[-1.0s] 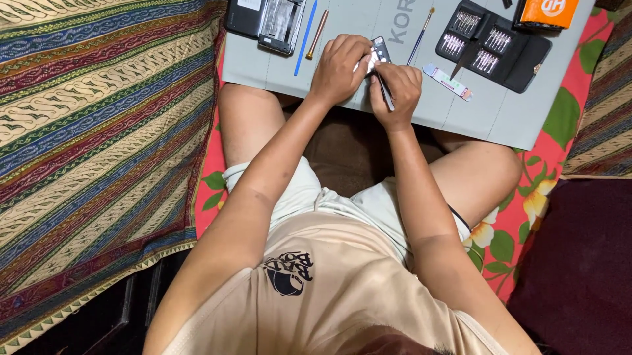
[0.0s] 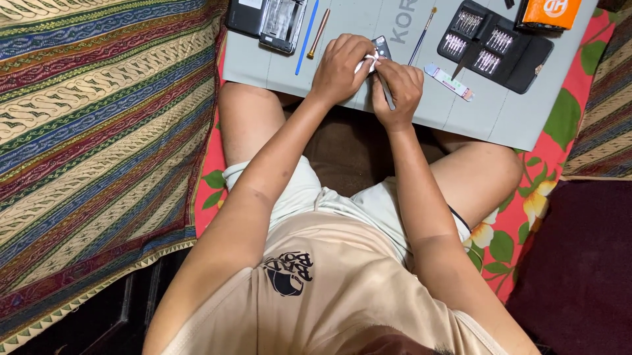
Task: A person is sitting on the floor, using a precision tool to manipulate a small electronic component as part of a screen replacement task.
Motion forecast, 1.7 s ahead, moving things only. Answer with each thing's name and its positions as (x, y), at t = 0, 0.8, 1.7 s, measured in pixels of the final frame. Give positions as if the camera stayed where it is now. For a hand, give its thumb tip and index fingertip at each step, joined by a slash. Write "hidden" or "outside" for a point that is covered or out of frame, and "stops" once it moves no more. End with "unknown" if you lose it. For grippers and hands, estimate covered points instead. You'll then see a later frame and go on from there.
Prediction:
metal tweezers: (386, 93) (386, 74) (387, 66)
left hand: (370, 60)/(372, 54) (369, 51)/(375, 44) (367, 49)/(371, 39)
right hand: (376, 78)/(374, 65) (377, 76)/(385, 59) (379, 73)/(389, 57)

